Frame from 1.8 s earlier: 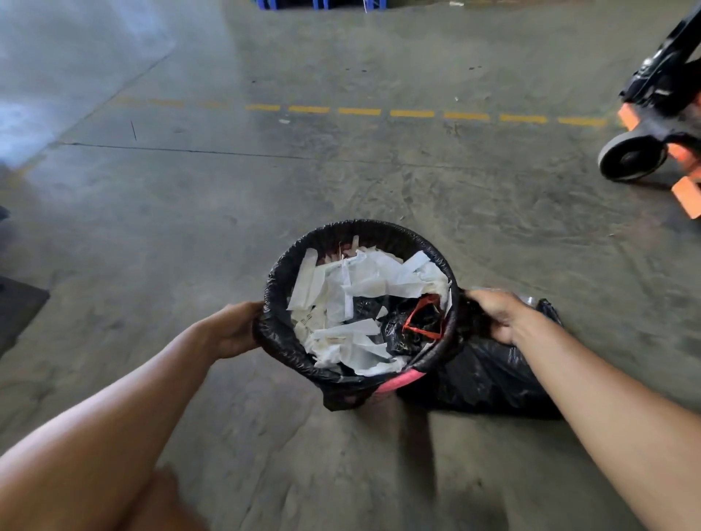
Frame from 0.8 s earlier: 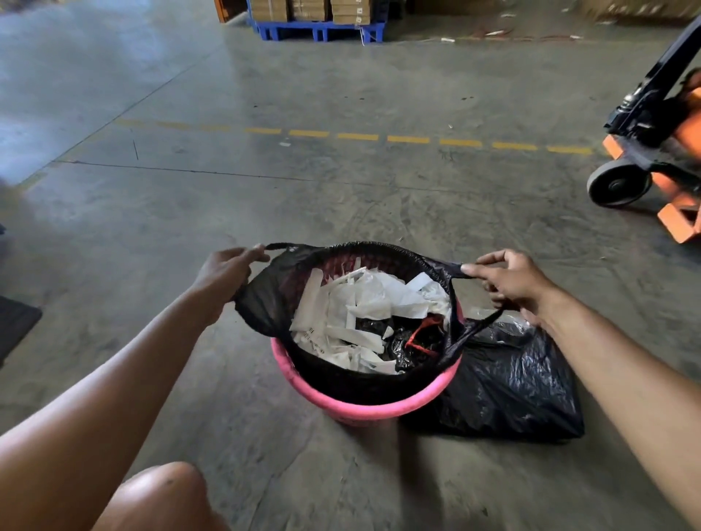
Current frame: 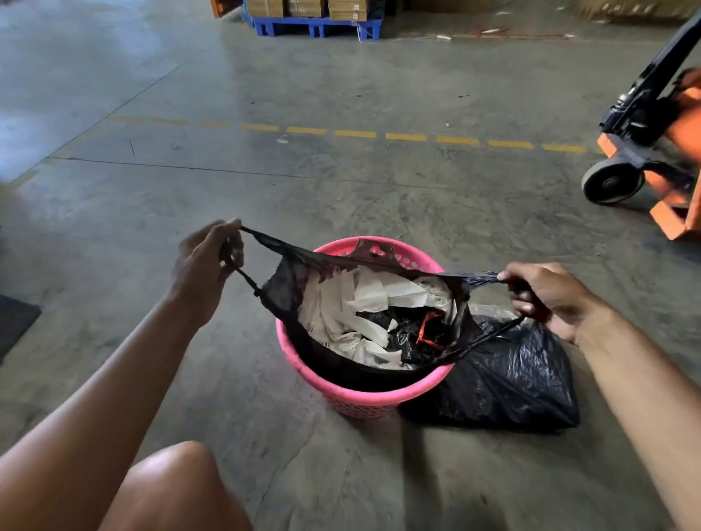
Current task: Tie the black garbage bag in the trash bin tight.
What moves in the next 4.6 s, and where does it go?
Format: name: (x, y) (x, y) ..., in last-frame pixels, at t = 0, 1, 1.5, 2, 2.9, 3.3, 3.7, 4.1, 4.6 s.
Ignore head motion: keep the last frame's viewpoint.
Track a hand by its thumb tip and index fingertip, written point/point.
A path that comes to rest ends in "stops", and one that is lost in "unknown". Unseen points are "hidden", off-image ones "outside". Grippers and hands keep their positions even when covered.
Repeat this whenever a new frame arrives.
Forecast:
black garbage bag filled with paper scraps: (370, 317) (381, 332) (377, 335) (368, 335) (369, 341) (369, 335) (371, 332) (368, 332) (374, 338)
left hand: (239, 223)/(242, 237) (410, 262)/(422, 278) (402, 250)/(423, 275) (376, 253)/(385, 283) (373, 279)/(375, 279) (343, 283)/(331, 295) (323, 308)/(313, 325) (334, 275)/(324, 297) (386, 291)/(395, 297)
right hand: (497, 276)/(511, 281) (433, 260)/(424, 252) (427, 262)/(426, 261) (386, 331)/(385, 329) (398, 256)/(394, 250) (394, 296)/(394, 292) (426, 306)/(429, 308) (426, 306)/(428, 309) (383, 276)/(387, 273)

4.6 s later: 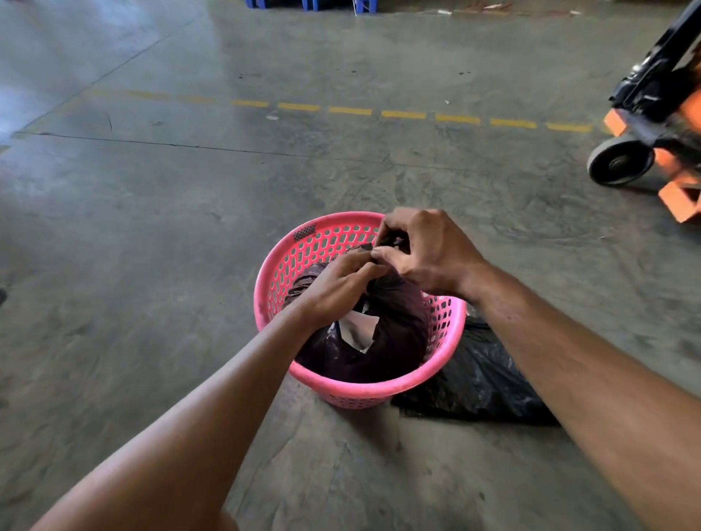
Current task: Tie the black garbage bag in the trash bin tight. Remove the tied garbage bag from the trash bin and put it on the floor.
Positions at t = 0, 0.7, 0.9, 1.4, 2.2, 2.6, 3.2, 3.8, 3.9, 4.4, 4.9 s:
black garbage bag filled with paper scraps: (364, 323) (355, 325) (354, 323) (351, 324) (356, 322) (376, 316) (371, 185) outside outside outside outside
left hand: (378, 269)/(388, 277) (345, 257)/(364, 267) (356, 249)/(365, 264) (324, 281)/(349, 261) (341, 288)/(355, 276) (366, 295)/(366, 280) (330, 53)/(326, 66) outside outside outside outside
right hand: (375, 251)/(379, 249) (378, 297)/(372, 296) (369, 304)/(367, 301) (351, 312)/(366, 276) (405, 290)/(407, 282) (448, 301)/(454, 279) (481, 240)/(482, 224) (70, 257)/(132, 137) (39, 307)/(89, 202) outside outside

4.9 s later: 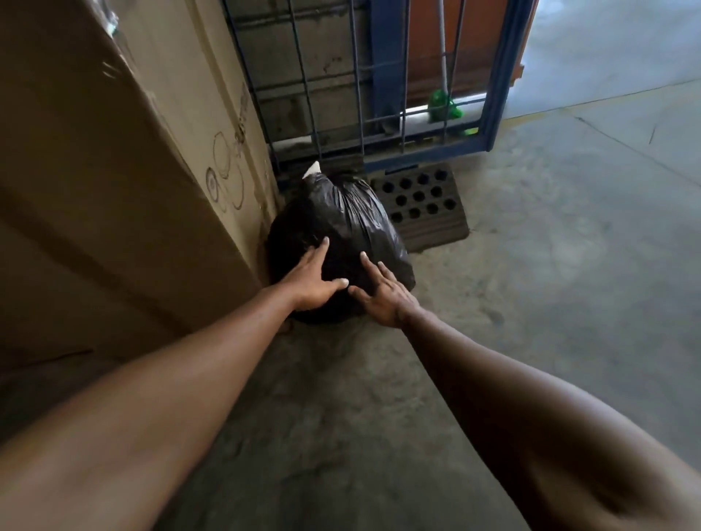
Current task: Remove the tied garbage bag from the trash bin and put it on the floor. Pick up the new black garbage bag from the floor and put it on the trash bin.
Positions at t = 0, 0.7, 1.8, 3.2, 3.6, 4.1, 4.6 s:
black garbage bag filled with paper scraps: (337, 243) (357, 245) hidden hidden hidden hidden hidden
left hand: (346, 281)/(323, 240) (669, 319)/(674, 298) unknown
right hand: (349, 288)/(365, 252) outside unknown

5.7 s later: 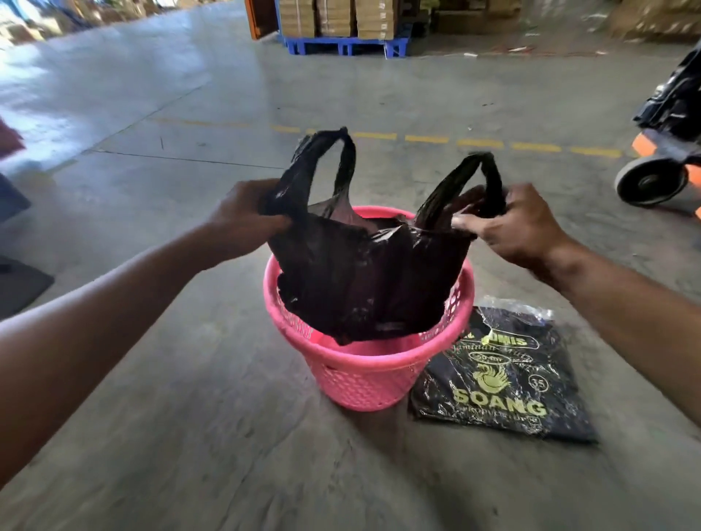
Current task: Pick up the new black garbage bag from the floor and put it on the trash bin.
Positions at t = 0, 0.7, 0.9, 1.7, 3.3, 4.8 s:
empty black garbage bag: (370, 274) (371, 287) (375, 288) (362, 334) (363, 316) (369, 317)
left hand: (285, 226)/(300, 212) (311, 172)/(305, 110) (268, 182)/(309, 166) (234, 343)/(249, 308) (312, 270)/(314, 261) (286, 273)/(293, 274)
right hand: (454, 220)/(450, 213) (507, 180)/(512, 136) (519, 200)/(503, 206) (489, 341)/(489, 306) (408, 280)/(413, 273) unknown

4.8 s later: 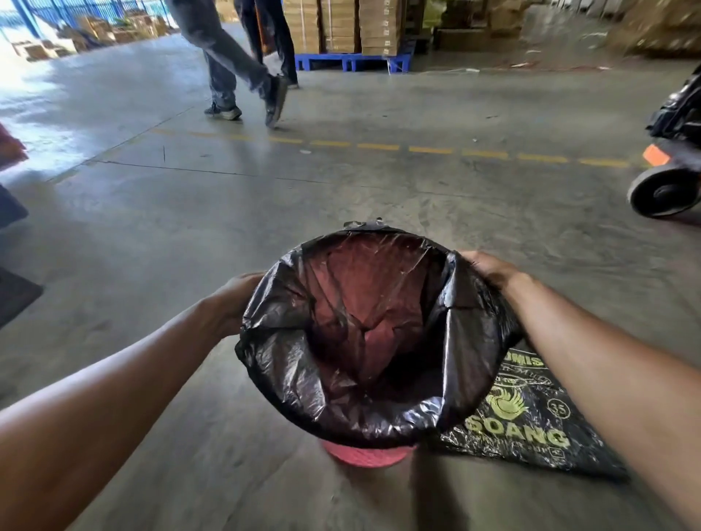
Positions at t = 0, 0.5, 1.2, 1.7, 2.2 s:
empty black garbage bag: (372, 334) (369, 336) (365, 340) (363, 328) (370, 294)
pink perforated trash bin: (372, 353) (372, 353) (372, 353) (365, 356) (370, 327)

